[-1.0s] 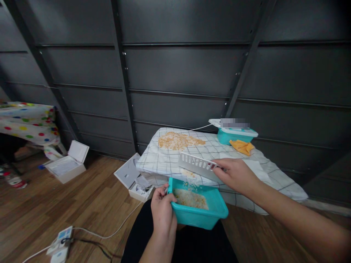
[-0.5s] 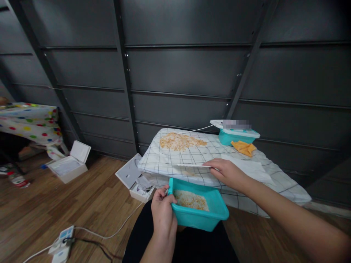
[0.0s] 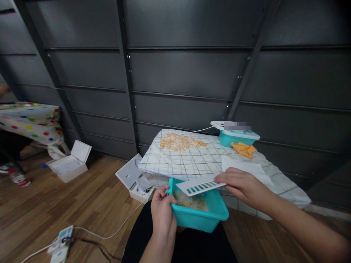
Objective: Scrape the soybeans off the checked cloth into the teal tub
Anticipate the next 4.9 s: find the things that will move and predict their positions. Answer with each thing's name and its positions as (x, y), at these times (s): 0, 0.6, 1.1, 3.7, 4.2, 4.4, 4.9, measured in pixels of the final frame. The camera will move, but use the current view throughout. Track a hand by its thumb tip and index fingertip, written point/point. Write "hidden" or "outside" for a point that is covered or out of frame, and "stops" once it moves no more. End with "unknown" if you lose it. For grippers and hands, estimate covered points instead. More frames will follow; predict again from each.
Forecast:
open teal plastic tub: (198, 207) (199, 206) (199, 208) hidden hidden hidden (180, 185)
white slotted plastic scraper: (201, 186) (217, 171) (208, 192) (173, 139) (175, 142) (176, 143) (178, 148)
right hand: (224, 184)/(214, 185) (232, 179)/(226, 178) (230, 203)/(219, 199) (182, 136)/(176, 139) (185, 137)/(180, 142) stops

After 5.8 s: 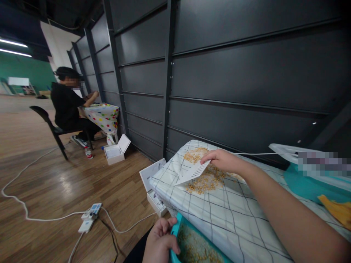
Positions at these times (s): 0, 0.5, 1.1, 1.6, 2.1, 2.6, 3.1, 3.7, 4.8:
open teal plastic tub: (196, 245) (195, 243) (196, 244) (187, 237) (191, 242) outside outside outside outside
white slotted plastic scraper: (193, 173) (202, 178) (212, 186) (208, 151) (211, 161) (213, 176) (214, 188) (221, 201) (214, 178)
pile of soybeans and grains: (208, 175) (212, 176) (210, 173) (209, 178) (209, 178) (207, 181) (206, 189) (206, 200) (201, 197)
left hand: (174, 249)/(164, 235) (172, 247)/(162, 233) (174, 245)/(164, 231) (167, 242)/(157, 229) (165, 241)/(156, 230) (159, 252)/(149, 237) (157, 253)/(148, 240) (159, 259)/(148, 244) outside/(147, 251)
right hand: (214, 162)/(200, 166) (218, 165)/(206, 170) (223, 167)/(214, 174) (229, 151)/(216, 150) (230, 161)/(220, 161) (233, 180)/(223, 176) (237, 199)/(229, 198) (236, 207)/(234, 213) (236, 197)/(229, 179)

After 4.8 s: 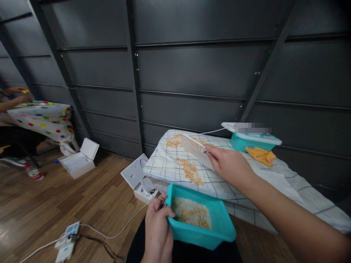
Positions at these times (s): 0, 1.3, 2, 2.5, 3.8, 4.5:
open teal plastic tub: (200, 218) (194, 217) (191, 214) (200, 221) (193, 220) (190, 219)
white slotted plastic scraper: (195, 148) (187, 169) (193, 181) (203, 163) (200, 182) (187, 186)
pile of soybeans and grains: (189, 164) (189, 169) (188, 163) (191, 151) (188, 158) (188, 144)
left hand: (171, 213)/(161, 212) (167, 212)/(156, 212) (163, 210)/(152, 207) (170, 208)/(159, 210) (164, 210)/(152, 214) (161, 212)/(148, 215)
right hand: (209, 155)/(204, 147) (208, 167)/(197, 166) (220, 178)/(206, 177) (223, 161)/(212, 159) (226, 189)/(210, 179) (215, 193)/(200, 189)

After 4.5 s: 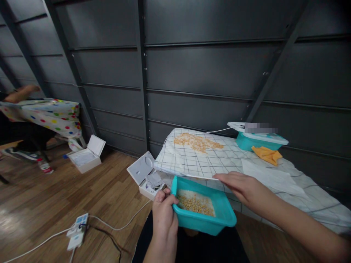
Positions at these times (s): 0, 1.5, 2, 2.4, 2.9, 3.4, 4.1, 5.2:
open teal plastic tub: (202, 207) (208, 206) (208, 204) (208, 203) (209, 201) (206, 201) (209, 202) (210, 214)
white slotted plastic scraper: (199, 178) (233, 190) (210, 136) (207, 141) (207, 140) (206, 141) (207, 142) (204, 149)
right hand: (226, 184)/(211, 181) (260, 198)/(253, 193) (225, 135)/(224, 134) (219, 140)/(219, 140) (218, 141)/(216, 139) (218, 141)/(216, 139) (217, 142)/(215, 141) (218, 153)/(212, 151)

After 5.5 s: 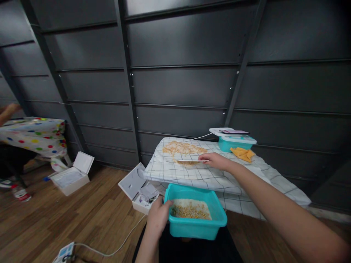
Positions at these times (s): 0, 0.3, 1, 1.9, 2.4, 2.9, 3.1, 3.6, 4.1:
white slotted plastic scraper: (191, 161) (194, 168) (195, 182) (196, 183) (194, 183) (192, 185) (192, 181) (174, 154) (169, 159)
pile of soybeans and grains: (185, 153) (186, 157) (187, 159) (184, 160) (184, 161) (181, 160) (179, 158) (179, 164) (176, 161)
left hand: (170, 200)/(170, 202) (171, 202)/(170, 205) (172, 208)/(172, 210) (171, 198)/(172, 203) (170, 198)/(171, 202) unknown
right hand: (205, 163)/(198, 163) (205, 170)/(197, 168) (208, 189)/(198, 186) (212, 190)/(201, 183) (204, 192)/(196, 187) (204, 195)/(196, 189) (207, 188)/(200, 181) (184, 152)/(180, 149) (184, 158)/(178, 158)

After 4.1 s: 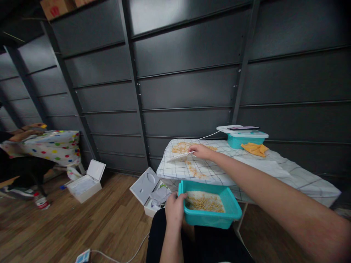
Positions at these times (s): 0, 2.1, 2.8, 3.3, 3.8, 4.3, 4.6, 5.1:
white slotted plastic scraper: (181, 156) (206, 154) (204, 167) (206, 170) (204, 166) (208, 178) (199, 173) (229, 183)
pile of soybeans and grains: (188, 157) (190, 149) (195, 151) (195, 150) stops
right hand: (196, 154)/(189, 155) (220, 154)/(212, 153) (222, 168)/(213, 167) (223, 171)/(217, 172) (221, 165)/(212, 163) (232, 177)/(220, 176) (221, 172)/(210, 170) (252, 188)/(240, 185)

